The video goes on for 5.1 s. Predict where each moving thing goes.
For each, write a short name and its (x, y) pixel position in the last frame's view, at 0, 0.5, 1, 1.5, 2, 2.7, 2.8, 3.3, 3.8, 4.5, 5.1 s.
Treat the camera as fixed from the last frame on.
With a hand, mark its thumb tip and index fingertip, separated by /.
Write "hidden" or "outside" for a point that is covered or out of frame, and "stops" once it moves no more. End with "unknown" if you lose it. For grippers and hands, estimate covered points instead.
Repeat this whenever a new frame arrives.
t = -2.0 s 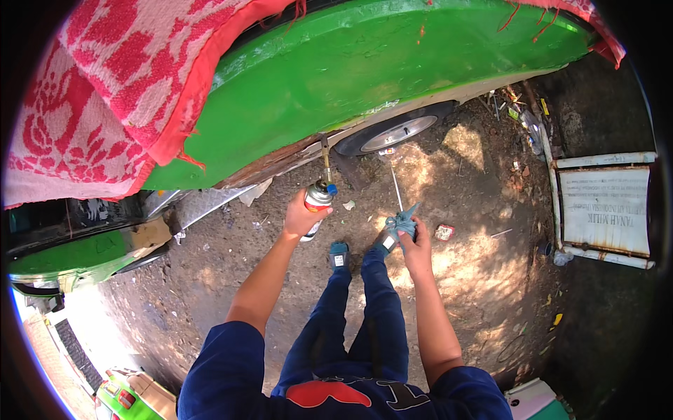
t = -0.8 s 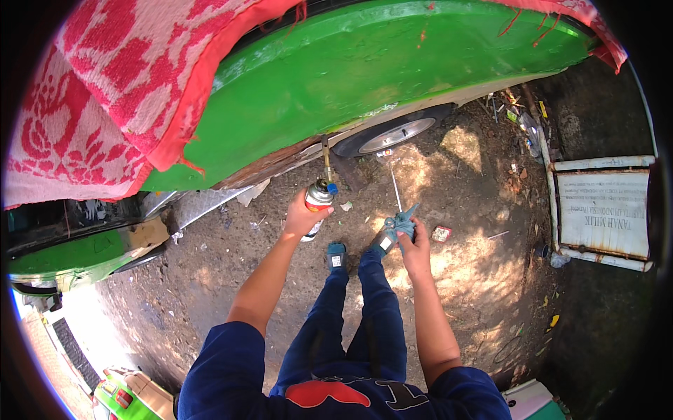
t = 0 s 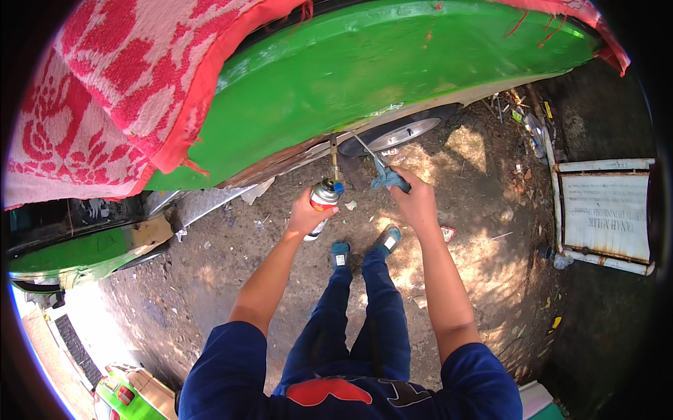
butane canister blowtorch: (325, 194) (317, 206) (314, 212) (317, 210) (322, 202) (346, 185) (348, 184) (353, 181) (356, 182) (362, 184) (368, 178)
screwdriver wrapped in blue cloth: (384, 172) (378, 168) (376, 166) (376, 170) (417, 155) (419, 145) (421, 146) (434, 156) (440, 172) (445, 189) (448, 187)
left hand: (337, 210)/(324, 191) (329, 220)/(313, 199) (326, 226)/(309, 201) (326, 225)/(312, 202) (333, 220)/(317, 195) (357, 200)/(343, 182) (359, 200)/(344, 182) (368, 195)/(352, 180) (370, 197)/(354, 182) (375, 197)/(357, 181) (380, 192)/(365, 175)
right hand: (392, 188)/(395, 169) (386, 180)/(386, 161) (385, 177)/(382, 158) (383, 183)/(382, 163) (423, 170)/(422, 149) (428, 156)/(421, 138) (430, 157)/(423, 139) (442, 169)/(438, 150) (445, 184)/(445, 166) (449, 200)/(450, 182) (451, 199)/(453, 182)

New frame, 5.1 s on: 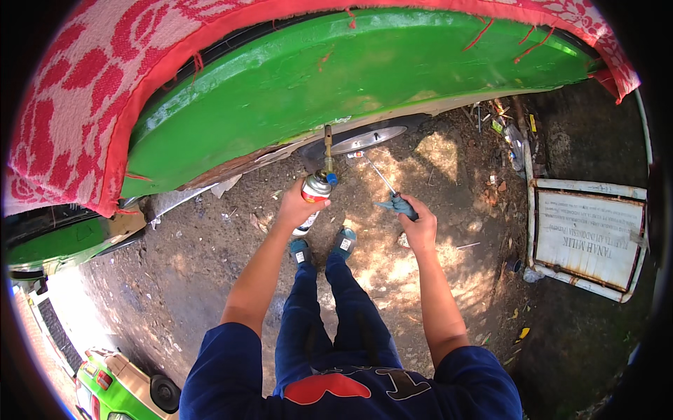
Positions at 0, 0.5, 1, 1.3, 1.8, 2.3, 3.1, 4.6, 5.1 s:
butane canister blowtorch: (317, 187) (317, 187) (315, 188) (304, 196) (297, 201) (289, 204) (293, 208) (277, 213) (273, 215)
screwdriver wrapped in blue cloth: (399, 202) (398, 201) (394, 192) (374, 163) (376, 149) (366, 149) (370, 145) (359, 148) (358, 153)
left hand: (327, 202)/(314, 184) (328, 201)/(315, 184) (327, 204)/(313, 184) (317, 210)/(301, 188) (309, 217)/(291, 196) (303, 218)/(286, 194) (304, 225)/(288, 202) (287, 230)/(273, 207) (284, 232)/(272, 208)
right hand: (400, 214)/(404, 197) (400, 213)/(404, 195) (397, 204)/(400, 185) (380, 176)/(380, 156) (381, 157)/(374, 142) (378, 156)/(372, 141) (376, 154)/(370, 140) (367, 153)/(360, 142) (370, 158)/(362, 144)

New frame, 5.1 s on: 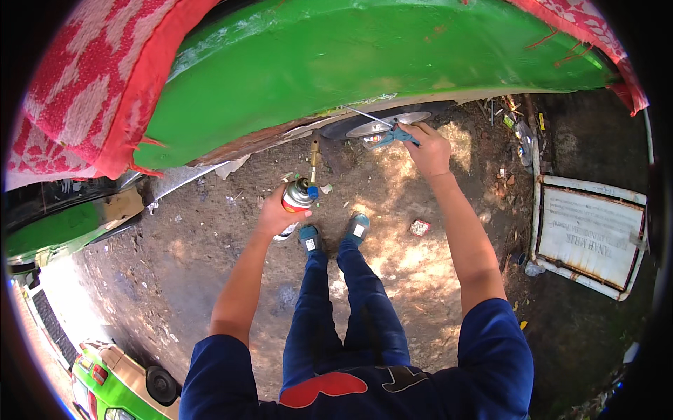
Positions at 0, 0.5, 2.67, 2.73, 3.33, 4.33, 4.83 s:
butane canister blowtorch: (298, 195) (303, 196) (303, 212) (304, 210) (320, 185) (330, 169) (315, 175)
screwdriver wrapped in blue cloth: (396, 132) (413, 125) (393, 137) (394, 135) (413, 141) (421, 152) (415, 155)
left hand: (311, 214)/(296, 188) (314, 215)/(300, 189) (320, 229)/(298, 204) (320, 229)/(299, 205) (335, 204)/(314, 179) (344, 185)/(325, 167) (329, 190)/(313, 174)
right hand: (407, 139)/(402, 123) (418, 131)/(413, 118) (403, 142)/(396, 127) (405, 143)/(398, 127) (419, 152)/(419, 134) (426, 163)/(427, 147) (418, 165)/(421, 148)

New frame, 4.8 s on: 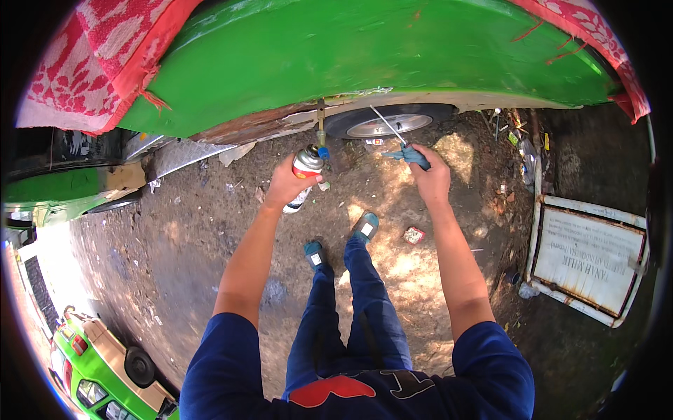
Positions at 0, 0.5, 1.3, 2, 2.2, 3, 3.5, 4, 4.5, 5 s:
butane canister blowtorch: (308, 163) (298, 168) (318, 160) (298, 183) (295, 187) (297, 190) (303, 190) (298, 186) (298, 189) (288, 196)
screwdriver wrapped in blue cloth: (408, 152) (403, 151) (412, 148) (395, 129) (393, 129) (404, 128) (418, 122) (389, 119) (396, 120) (387, 122)
left hand: (320, 179)/(307, 162) (312, 183)/(298, 166) (330, 177)/(314, 158) (309, 200)/(294, 176) (307, 203)/(292, 179) (311, 207)/(294, 181) (314, 207)/(298, 182) (310, 203)/(293, 177) (310, 207)/(293, 183) (302, 211)/(285, 186)
right hand: (411, 163)/(414, 146) (406, 163)/(410, 145) (414, 159)/(419, 142) (395, 139)/(400, 123) (396, 137)/(399, 122) (408, 137)/(410, 124) (418, 129)/(419, 117) (396, 126)/(392, 112) stops

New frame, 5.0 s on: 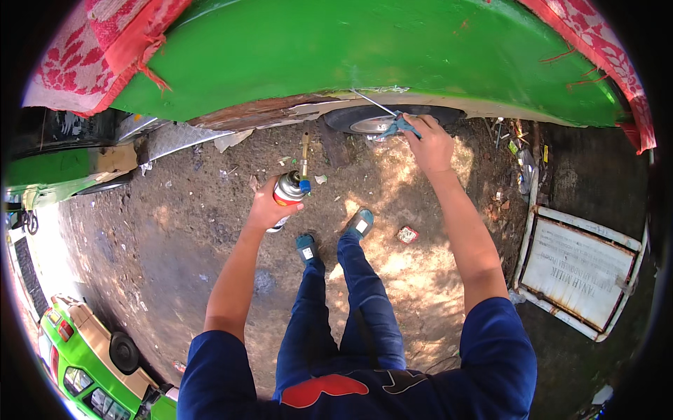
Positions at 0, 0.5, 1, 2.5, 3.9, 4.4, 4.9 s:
butane canister blowtorch: (289, 189) (289, 186) (288, 187) (287, 191) (302, 179) (307, 161) (309, 158)
screwdriver wrapped in blue cloth: (400, 123) (391, 123) (384, 123) (377, 117) (411, 131) (409, 148) (409, 154)
left hand: (303, 206)/(286, 178) (303, 205)/(288, 178) (300, 203)/(285, 183) (300, 208)/(285, 183) (315, 198)/(302, 172) (321, 177)/(303, 154) (322, 173)/(304, 152)
right hand: (406, 130)/(408, 117) (392, 130)/(392, 115) (386, 130)/(387, 115) (380, 125)/(380, 111) (414, 142)/(419, 123) (409, 158)/(417, 143) (408, 164)/(417, 151)

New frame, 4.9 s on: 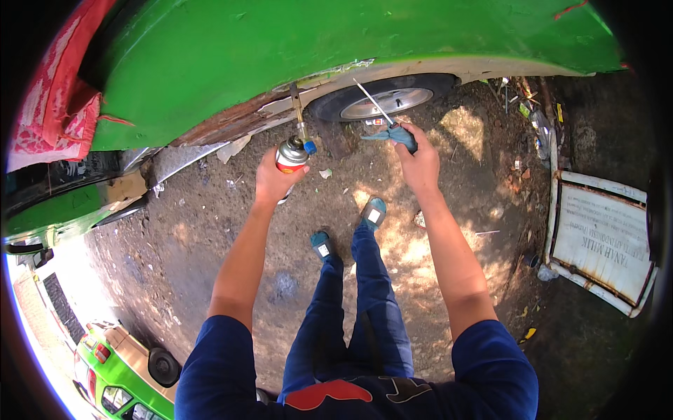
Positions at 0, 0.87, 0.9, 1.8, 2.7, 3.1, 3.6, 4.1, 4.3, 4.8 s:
butane canister blowtorch: (291, 155) (293, 155) (294, 157) (282, 177) (278, 200) (279, 198) (277, 196) (279, 200) (276, 200) (273, 203)
screwdriver wrapped in blue cloth: (395, 132) (404, 146) (405, 149) (361, 130) (347, 113) (367, 126) (345, 120) (337, 120) (347, 117) (353, 113)
left hand: (308, 169)/(287, 150) (308, 169)/(286, 149) (308, 170)/(286, 151) (297, 193)/(277, 168) (292, 214)/(274, 189) (292, 213)/(274, 187) (291, 211)/(270, 184) (292, 215)/(274, 189) stops
right hand: (396, 143)/(404, 127) (401, 155)/(410, 139) (401, 157)/(411, 141) (367, 141)/(369, 120) (352, 112)/(350, 108) (367, 128)/(369, 122) (352, 122)/(350, 115) (344, 120)/(343, 116) (350, 118)/(348, 113) (353, 113)/(352, 109)

